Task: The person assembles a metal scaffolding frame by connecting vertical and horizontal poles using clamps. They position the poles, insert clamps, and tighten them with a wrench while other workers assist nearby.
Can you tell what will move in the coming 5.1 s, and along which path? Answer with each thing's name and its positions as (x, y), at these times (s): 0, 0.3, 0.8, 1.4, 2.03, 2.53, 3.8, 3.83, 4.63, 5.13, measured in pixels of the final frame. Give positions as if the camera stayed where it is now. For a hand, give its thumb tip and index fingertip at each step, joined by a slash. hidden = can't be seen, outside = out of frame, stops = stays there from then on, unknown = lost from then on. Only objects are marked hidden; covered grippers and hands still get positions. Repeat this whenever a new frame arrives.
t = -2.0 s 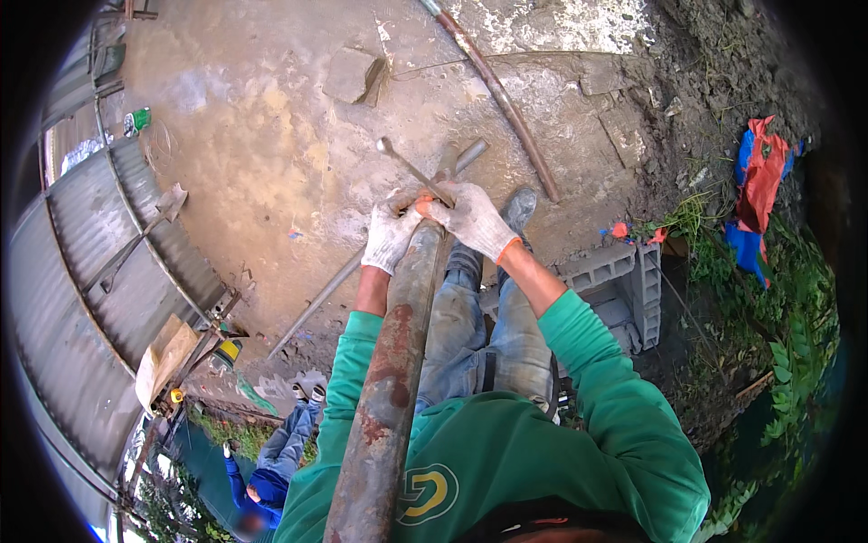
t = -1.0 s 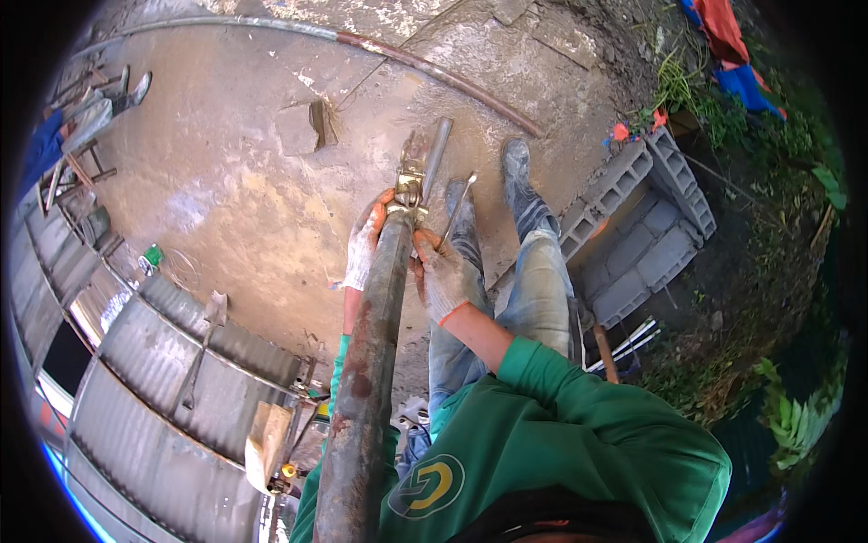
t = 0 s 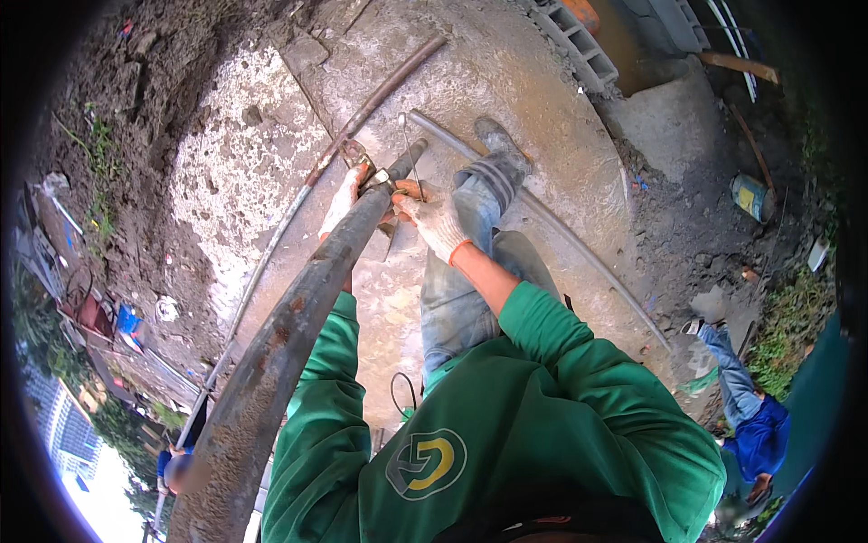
metal wrench: (412, 160) (431, 158) (424, 164) (431, 173) (436, 179) (430, 176) (410, 172) (414, 175) hidden hidden
grey steel scaffold pole: (298, 312) (247, 297) (275, 302) (298, 313) (312, 319) (294, 308) (264, 293) (264, 292) (234, 278) (241, 291)
left hand: (358, 172)/(377, 178) (351, 168)/(376, 174) (359, 167)/(381, 184) (362, 172)/(361, 174) (345, 165)/(348, 172) (362, 185)/(360, 187) (353, 181)/(352, 182) (354, 181)/(352, 182) (351, 170)/(346, 170) (353, 172)/(347, 174)
right hand: (397, 197)/(397, 188) (398, 187)/(401, 179) (400, 186)/(402, 185) (402, 190)/(397, 191) (405, 191)/(401, 193) (404, 193)/(400, 191) (398, 197)/(394, 196) (403, 198)/(398, 197) (448, 179)/(456, 171) (442, 180)/(439, 166)

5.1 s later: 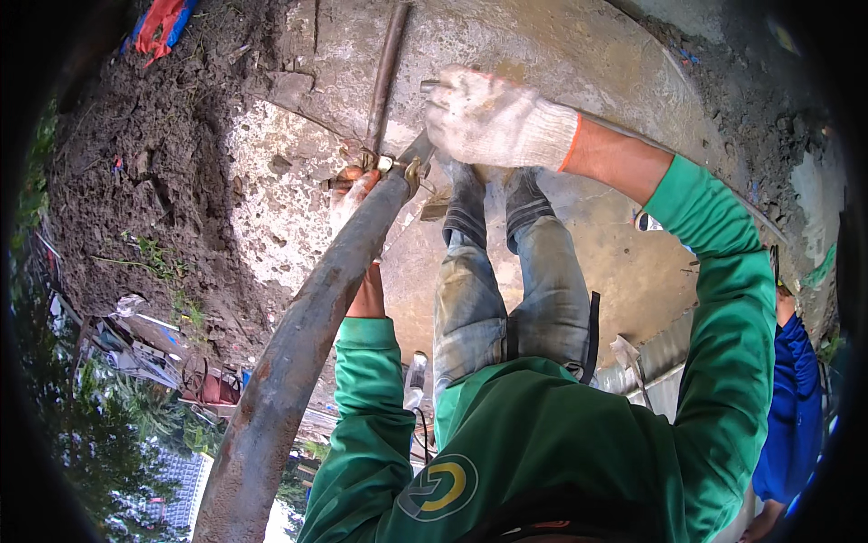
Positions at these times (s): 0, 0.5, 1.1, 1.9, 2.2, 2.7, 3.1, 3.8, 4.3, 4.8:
metal wrench: hidden hidden (422, 218) (446, 131) (445, 158) (432, 167) (424, 201) (427, 209) hidden hidden
grey steel scaffold pole: (301, 339) (322, 336) (330, 319) (385, 340) (343, 335) (321, 302) (314, 307) (329, 339) (331, 369) outside
brass-coloured scaffold clamp: (380, 164) (375, 162) (377, 162) (361, 166) (363, 159) (382, 157) (376, 162) (370, 169) (364, 182) (356, 180)
left hand: (368, 173)/(362, 178) (371, 174)/(367, 178) (372, 179)/(374, 188) (393, 169)/(387, 169) (381, 171)/(381, 184) (362, 176)/(360, 182) (379, 179)/(376, 187) (391, 163)/(385, 166) (384, 156)/(386, 156) (410, 172)/(414, 171)
right hand: (456, 136)/(443, 122) (445, 129)/(440, 116) (401, 266)/(406, 245) (477, 53)/(459, 30) (452, 123)/(441, 122) (443, 155)/(439, 156) (419, 225)/(410, 245) (417, 226)/(407, 241) unknown

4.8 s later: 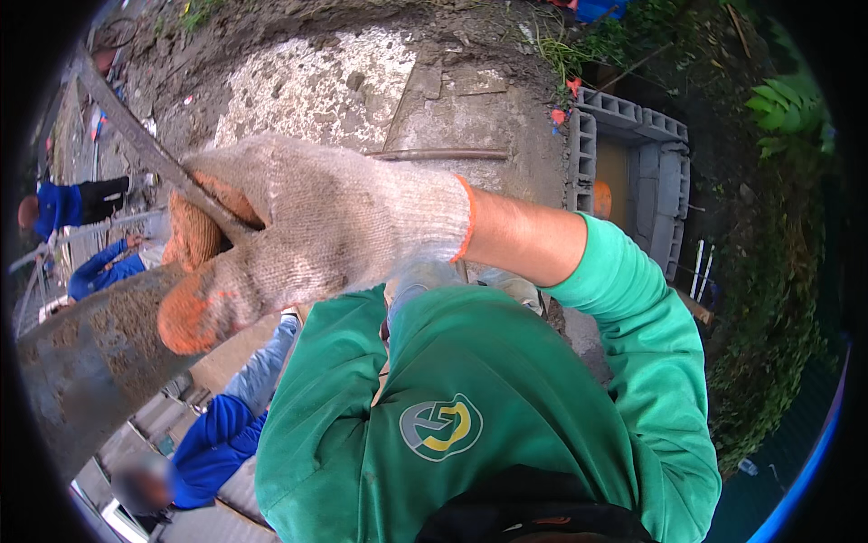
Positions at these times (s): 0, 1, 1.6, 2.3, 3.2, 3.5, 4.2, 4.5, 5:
metal wrench: (160, 156) (149, 259) (34, 332) hidden (151, 214) (201, 59) (363, 61) (323, 147) (309, 175)
grey steel scaffold pole: (108, 346) (227, 367) (332, 274) (338, 275) (184, 313) (222, 351) (257, 334) (231, 358) (268, 280)
left hand: (416, 214)/(415, 214) (412, 199)/(411, 201) (401, 202)/(401, 205) (414, 193)/(414, 196) (144, 391)/(121, 320) unknown
right hand: (200, 300)/(207, 255) (308, 438)/(280, 299) (243, 418)/(196, 300) (228, 412)/(200, 306) (307, 345)/(208, 224) (234, 145)/(227, 199) (383, 77)/(381, 90) (378, 184)/(339, 171) (364, 222)/(330, 205)

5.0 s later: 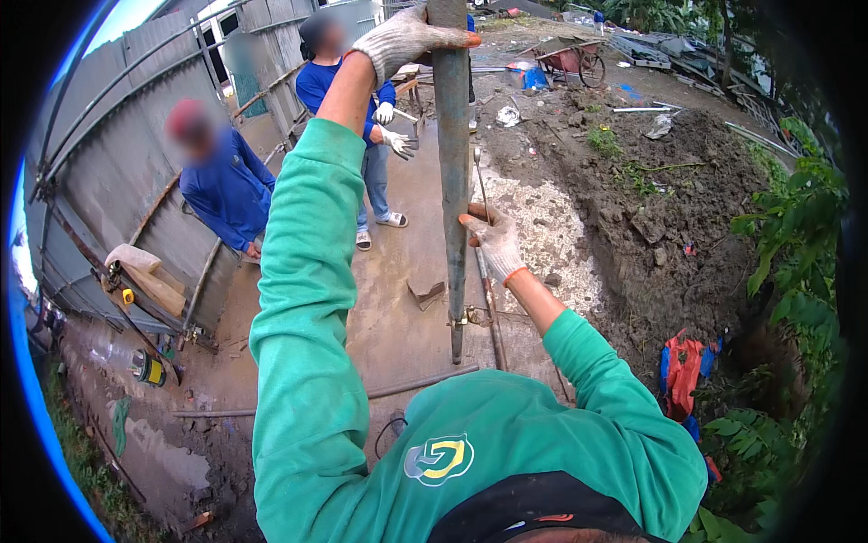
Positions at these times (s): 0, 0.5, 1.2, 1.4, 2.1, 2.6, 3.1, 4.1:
metal wrench: (483, 193) (469, 186) (468, 208) (472, 205) (471, 191) (476, 203) stops
grey steel scaffold pole: (453, 156) (448, 119) (454, 164) (456, 169) (445, 129) (450, 135) (447, 137) (445, 111)
left hand: (481, 39)/(465, 24) (474, 47)/(464, 43) (484, 46)/(475, 49) (484, 45)/(475, 48) (473, 54)/(459, 49) stops
right hand: (462, 218)/(468, 209) (450, 220)/(464, 206) (443, 225)/(452, 208) (445, 224)/(455, 212) (447, 224)/(456, 206) (449, 231)/(455, 213) stops

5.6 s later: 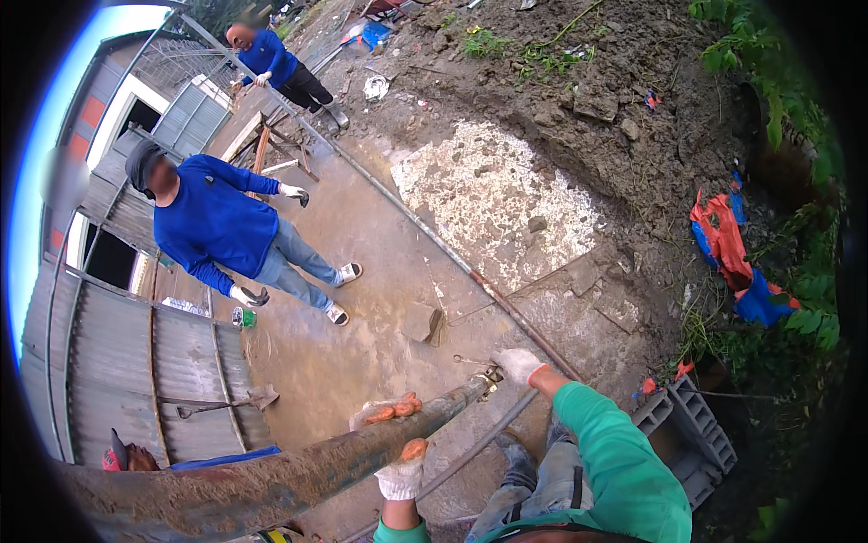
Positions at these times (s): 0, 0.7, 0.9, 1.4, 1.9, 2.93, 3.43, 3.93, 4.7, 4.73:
metal wrench: (477, 361) (477, 367) (528, 361) (562, 370) (582, 375) (582, 381) (584, 378) (556, 407) (547, 411) (546, 411)
grey steel scaffold pole: (332, 462) (390, 459) (421, 433) (398, 444) (408, 457) (427, 438) (427, 436) (419, 444) (392, 450) (389, 451)
brass-coloured scaffold clamp: (488, 377) (485, 375) (501, 368) (464, 405) (481, 399) (499, 372) (497, 369) (490, 379) stops
long pole with rusty red end: (472, 273) (472, 273) (472, 273) (469, 270) (468, 270) (441, 251) (464, 279) (423, 279) (399, 243) (399, 241)
left hand: (422, 438)/(389, 411) (488, 402)/(475, 367) (488, 397)/(482, 370) (477, 397)/(445, 382) (485, 395)/(461, 380) (495, 393)/(476, 378) (493, 388)/(478, 376) (483, 395)/(466, 379) (489, 398)/(478, 378) (488, 398)/(478, 378)
right hand: (503, 368)/(497, 362) (483, 382)/(487, 378) (527, 378)/(525, 380) (577, 386)/(584, 378) (578, 392)/(586, 381) (567, 394)/(567, 399) (567, 398)/(565, 401) (537, 428)/(538, 431) (533, 433)/(538, 434) (532, 433)/(538, 434)

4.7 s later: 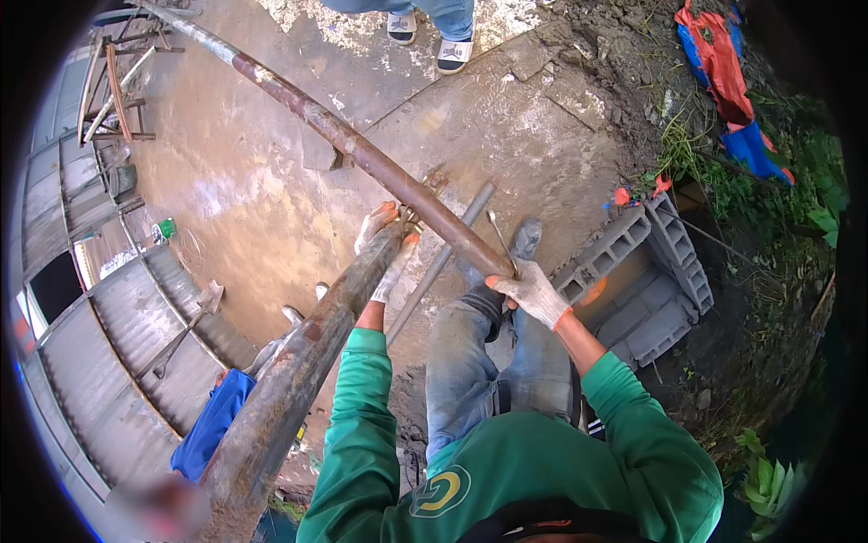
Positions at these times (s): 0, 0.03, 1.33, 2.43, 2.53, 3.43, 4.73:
metal wrench: (503, 244) (502, 245) (504, 242) (519, 240) (518, 240) (521, 240) (462, 288)
grey steel scaffold pole: (301, 367) (298, 371) (324, 349) (314, 339) stops
left hand: (416, 236)/(394, 210) (415, 237)/(394, 209) (393, 199)/(425, 220) (392, 191)/(428, 176) (393, 197)/(434, 178) (416, 202)/(424, 183) (425, 180)/(429, 173)
right hand: (488, 282)/(496, 278) (487, 282)/(495, 277) (485, 276)/(498, 273) (484, 263)/(493, 257) (482, 264)/(495, 258) (483, 258)/(498, 255) (449, 291)/(448, 278)

